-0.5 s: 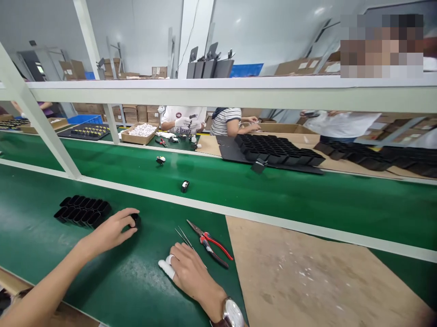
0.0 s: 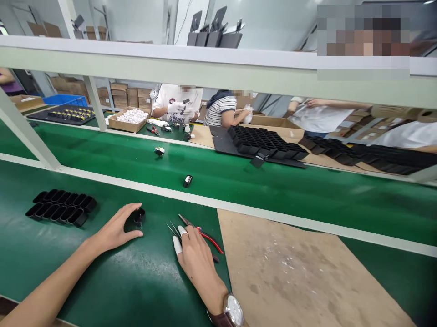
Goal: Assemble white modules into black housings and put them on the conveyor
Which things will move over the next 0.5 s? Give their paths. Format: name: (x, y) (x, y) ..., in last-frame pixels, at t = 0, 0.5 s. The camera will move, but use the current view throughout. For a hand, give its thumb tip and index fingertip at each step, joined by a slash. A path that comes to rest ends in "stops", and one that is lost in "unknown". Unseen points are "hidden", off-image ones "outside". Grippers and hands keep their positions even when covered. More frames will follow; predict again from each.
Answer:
right hand: (181, 235)/(179, 233) (188, 242)/(177, 233)

